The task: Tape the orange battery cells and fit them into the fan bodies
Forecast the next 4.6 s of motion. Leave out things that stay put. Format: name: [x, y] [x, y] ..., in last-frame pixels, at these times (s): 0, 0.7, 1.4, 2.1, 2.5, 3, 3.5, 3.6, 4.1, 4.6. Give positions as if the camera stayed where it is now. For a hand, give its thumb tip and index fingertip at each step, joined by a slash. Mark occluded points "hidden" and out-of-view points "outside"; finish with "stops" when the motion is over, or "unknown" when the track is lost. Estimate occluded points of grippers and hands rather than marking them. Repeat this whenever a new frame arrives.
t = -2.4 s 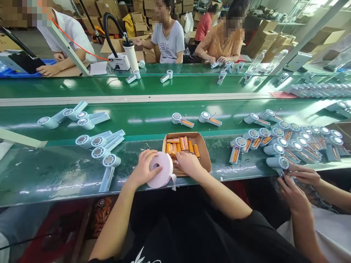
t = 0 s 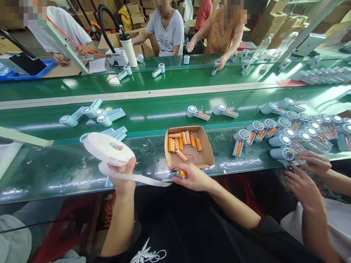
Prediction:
white tape roll: [109, 149] [157, 159] [163, 162] [178, 153] stops
light blue fan body: [108, 146] [108, 146] [108, 146] [108, 146] [110, 142] [173, 116] [176, 115] [176, 115] [179, 115] [181, 113]
orange battery cell: [180, 173] [186, 158] [185, 160] [216, 137] [224, 148] [194, 114] [179, 113] [179, 107] [181, 112] hidden
left hand: [135, 157]/[119, 148] [154, 171]/[159, 164] [152, 169]/[164, 165] [160, 154]/[158, 144] [113, 147]/[114, 148] [166, 119]/[171, 120] [177, 119]/[176, 119] [179, 118]/[177, 117] [182, 115]/[180, 114] unknown
right hand: [173, 181]/[170, 174] [186, 160]/[180, 158] [183, 159]/[189, 164] [220, 135]/[222, 128] [227, 148]/[231, 143] [197, 116]/[198, 111] [181, 115]/[184, 114] [179, 110]/[181, 108] [184, 118]/[182, 117] [184, 120]/[182, 117]

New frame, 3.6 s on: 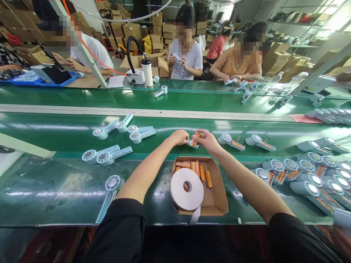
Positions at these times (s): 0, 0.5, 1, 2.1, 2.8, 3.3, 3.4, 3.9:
white tape roll: [187, 188] [187, 188] [187, 188] [167, 180] [124, 179] [152, 185] [158, 189] [168, 194]
light blue fan body: [187, 141] [191, 142] [193, 141] [201, 143] [215, 165] stops
orange battery cell: [195, 140] [195, 142] hidden [209, 146] [223, 169] stops
orange battery cell: hidden hidden hidden hidden hidden [199, 175] [207, 179] [189, 188]
right hand: [192, 138]/[193, 135] [195, 144]/[192, 143] [194, 146]/[192, 142] [202, 146]/[201, 141] [168, 257]/[172, 249] [189, 185]/[189, 173] [199, 185]/[199, 170] [190, 197]/[193, 189]

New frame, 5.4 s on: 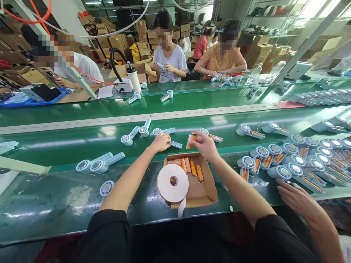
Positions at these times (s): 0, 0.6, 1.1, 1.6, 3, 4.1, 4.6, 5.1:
white tape roll: [173, 182] [173, 182] [173, 182] [171, 186] [147, 194] [151, 198] [149, 190] hidden
light blue fan body: [170, 143] [174, 143] [181, 140] hidden [193, 137] stops
light blue fan body: [161, 131] [161, 131] [161, 131] [161, 131] [161, 131] [161, 131] [189, 130] [198, 125]
orange battery cell: [191, 141] [177, 144] hidden hidden [201, 138] stops
orange battery cell: hidden hidden hidden hidden [160, 217] [214, 161] [233, 159] [216, 118]
left hand: [170, 146]/[170, 147] [177, 139]/[175, 139] [179, 139]/[178, 138] [170, 209]/[173, 188] [156, 216]/[153, 195] [153, 214]/[156, 201] [184, 134]/[187, 133] [195, 133]/[193, 130]
right hand: [188, 142]/[189, 136] [175, 148]/[175, 144] [178, 146]/[177, 146] unknown

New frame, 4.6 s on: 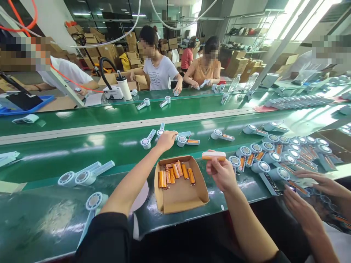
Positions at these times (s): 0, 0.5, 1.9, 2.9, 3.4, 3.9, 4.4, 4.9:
white tape roll: [140, 196] hidden [130, 193] [133, 204] [134, 205] [138, 210] [141, 216] [138, 211]
light blue fan body: [180, 134] [188, 131] [209, 129] stops
orange battery cell: [214, 156] [202, 129] [216, 131] stops
orange battery cell: hidden hidden hidden [166, 181] [171, 182] [177, 183] [169, 196] [170, 186]
left hand: [176, 138]/[178, 137] [186, 138]/[184, 135] [124, 216]/[134, 199] [145, 221]/[139, 203] [142, 220]/[141, 202] [139, 223]/[145, 206] [137, 225]/[151, 212] [137, 220]/[150, 205]
right hand: [212, 158]/[207, 155] [199, 129]/[201, 122] [208, 178]/[207, 178] [167, 179]/[162, 180] unknown

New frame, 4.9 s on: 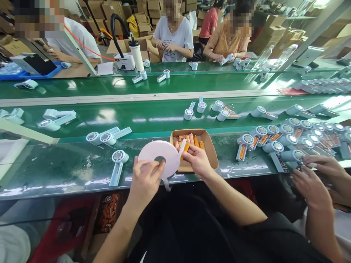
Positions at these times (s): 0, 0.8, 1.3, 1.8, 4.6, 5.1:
white tape roll: [159, 159] [148, 152] [149, 148] [149, 148] hidden [145, 154]
light blue fan body: [189, 112] [189, 112] [196, 103] [170, 119] [199, 119] [199, 119]
orange battery cell: [184, 148] [231, 147] [241, 161] [205, 124] [205, 120] [205, 120]
left hand: [154, 172]/[165, 161] [152, 154]/[154, 146] [217, 108]/[213, 104] [174, 119]/[172, 114] unknown
right hand: [180, 152]/[178, 147] [230, 148]/[226, 139] [245, 167]/[231, 151] [201, 126]/[199, 116] [221, 176]/[214, 177] [196, 177]/[192, 178]

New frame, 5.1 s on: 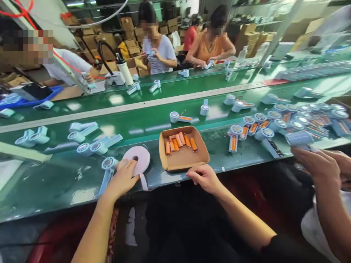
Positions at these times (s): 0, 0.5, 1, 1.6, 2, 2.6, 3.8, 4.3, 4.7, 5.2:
white tape roll: [136, 160] [132, 152] [148, 156] [157, 156] [154, 150] [136, 162] [132, 159] stops
light blue fan body: [205, 108] [205, 108] [205, 108] [205, 108] [205, 108] [205, 108] hidden [167, 122] [172, 126] [172, 123]
orange battery cell: [194, 144] [194, 144] [195, 151] [180, 142] [177, 144] [221, 130] [213, 145] [173, 120] hidden hidden
left hand: [137, 175]/[137, 163] [151, 168]/[140, 156] [158, 172]/[149, 156] [151, 169]/[159, 160] [146, 163]/[157, 155] [142, 176]/[139, 166] unknown
right hand: [185, 173]/[184, 177] [169, 207]/[175, 208] [189, 150]/[190, 145] [185, 139]/[182, 138] [174, 153]/[172, 143] [224, 126]/[229, 120] [212, 145]/[214, 141] [171, 121]/[169, 118] unknown

